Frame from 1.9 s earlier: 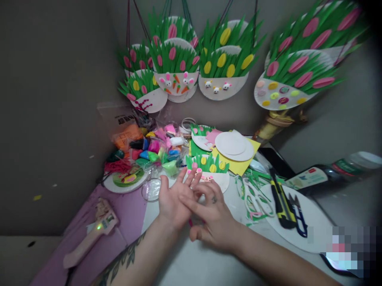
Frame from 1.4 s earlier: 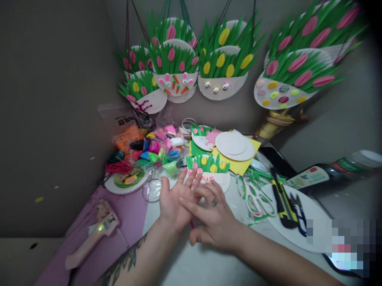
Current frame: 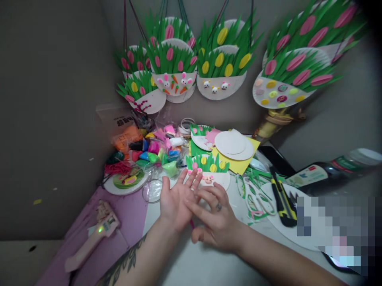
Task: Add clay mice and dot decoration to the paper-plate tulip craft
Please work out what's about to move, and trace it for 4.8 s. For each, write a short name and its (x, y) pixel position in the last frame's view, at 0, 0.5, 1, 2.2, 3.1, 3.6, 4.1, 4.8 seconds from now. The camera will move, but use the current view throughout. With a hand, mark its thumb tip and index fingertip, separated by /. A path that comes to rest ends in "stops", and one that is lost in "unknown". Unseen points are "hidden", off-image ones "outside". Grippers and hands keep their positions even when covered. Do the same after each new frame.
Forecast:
right hand: (188, 239)/(185, 200) (189, 242)/(185, 202) (189, 243)/(184, 201) (195, 216)/(187, 202) (194, 227)/(188, 200) (192, 200)/(188, 201) (190, 201)/(185, 200) (192, 198)/(189, 198)

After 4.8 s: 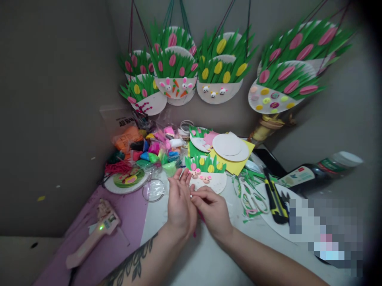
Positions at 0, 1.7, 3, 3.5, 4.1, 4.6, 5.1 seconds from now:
pink hot glue gun: (97, 232) (97, 232) hidden (189, 225) (200, 219) (202, 223) (209, 245)
tiny pale clay piece: (191, 196) (205, 189) (253, 186) (253, 185) (249, 185) (247, 186) (231, 191)
left hand: (168, 176)/(181, 167) (183, 167)/(197, 159) unknown
right hand: (192, 197)/(189, 196) (204, 189)/(204, 188) (253, 185)/(251, 186) (253, 185)/(252, 186) (249, 184)/(248, 186) (246, 184)/(245, 187) (232, 189)/(228, 193)

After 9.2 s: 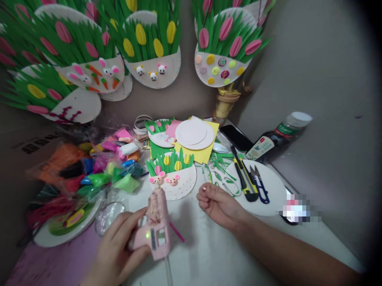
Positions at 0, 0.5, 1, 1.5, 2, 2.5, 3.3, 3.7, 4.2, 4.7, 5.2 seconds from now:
pink hot glue gun: (153, 230) (109, 257) outside stops
tiny pale clay piece: (204, 189) (198, 190) (179, 190) (172, 190) (172, 189) (172, 190) (172, 191) (172, 190) hidden hidden hidden
right hand: (205, 189)/(206, 190) (198, 191)/(199, 191) (179, 193)/(178, 192) (175, 192)/(170, 192) (175, 191)/(170, 191) (175, 192)/(172, 195) (177, 192)/(171, 194) (176, 192)/(172, 195) (178, 192)/(174, 195) (177, 193)/(173, 195) (190, 190)/(185, 189)

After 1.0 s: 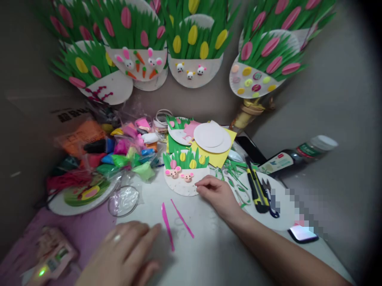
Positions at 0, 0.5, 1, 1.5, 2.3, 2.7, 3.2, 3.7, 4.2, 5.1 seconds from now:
tiny pale clay piece: (196, 185) (188, 184) (187, 184) (187, 184) (188, 185) (187, 184) hidden hidden hidden hidden
left hand: (158, 253)/(165, 230) (163, 227)/(169, 216) (163, 229)/(168, 219) (164, 229)/(168, 223) (163, 227)/(167, 221) (163, 226)/(167, 222) (163, 227)/(167, 222) (163, 228)/(167, 223) (165, 216)/(171, 213) (169, 199)/(173, 194)
right hand: (196, 188)/(196, 187) (190, 186)/(186, 186) (190, 186)/(185, 185) (190, 186)/(187, 189) (193, 187)/(187, 187) (191, 187)/(187, 189) (193, 187)/(188, 190) (193, 188)/(188, 189) (207, 187)/(201, 185) (198, 196)/(192, 185)

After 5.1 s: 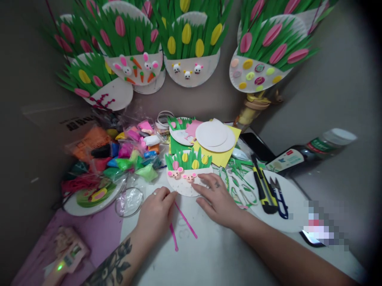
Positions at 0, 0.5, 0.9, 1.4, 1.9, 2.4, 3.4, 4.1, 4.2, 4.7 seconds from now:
pink plastic clay knife: (173, 234) (173, 234) (173, 234) (173, 234) (177, 233) (170, 243) stops
thin pink sculpting tool: (186, 221) (186, 221) (188, 217) (208, 207) (195, 218) (201, 208) (201, 201) (202, 201) (203, 201) (205, 200)
left hand: (172, 201)/(176, 195) (167, 202)/(176, 200) (177, 210)/(180, 212) (186, 212)/(182, 219) (166, 218)/(167, 224) (184, 213)/(181, 223) (178, 206)/(178, 216) (177, 207)/(177, 216) (177, 207)/(176, 216) (175, 203)/(178, 205)
right hand: (201, 197)/(194, 186) (219, 180)/(213, 177) (197, 223)/(195, 228) (201, 213)/(195, 211) (188, 219)/(193, 225) (197, 213)/(193, 213) (192, 198)/(188, 197) (193, 199)/(189, 200) stops

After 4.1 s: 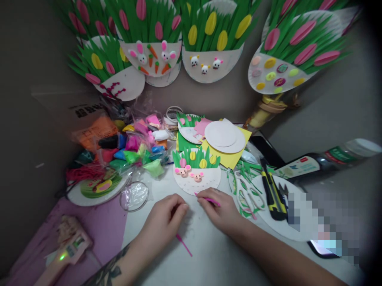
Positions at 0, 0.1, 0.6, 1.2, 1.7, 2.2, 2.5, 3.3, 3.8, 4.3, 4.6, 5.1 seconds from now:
thin pink sculpting tool: (209, 200) (211, 201) (213, 200) (215, 208) (222, 202) (219, 196) (211, 198) (198, 196) (198, 195) (201, 197) (216, 229) (216, 228)
left hand: (185, 204)/(184, 214) (186, 204)/(184, 214) (183, 201)/(185, 203) (188, 200)/(193, 195) unknown
right hand: (201, 198)/(197, 199) (202, 199)/(198, 201) (205, 198)/(201, 200) (207, 208)/(201, 209) (212, 198)/(208, 200) (215, 195)/(209, 195) (207, 197)/(202, 197) (198, 196)/(190, 191) (199, 195)/(190, 190) (203, 198)/(193, 195) (212, 224)/(200, 222) (214, 228)/(206, 229)

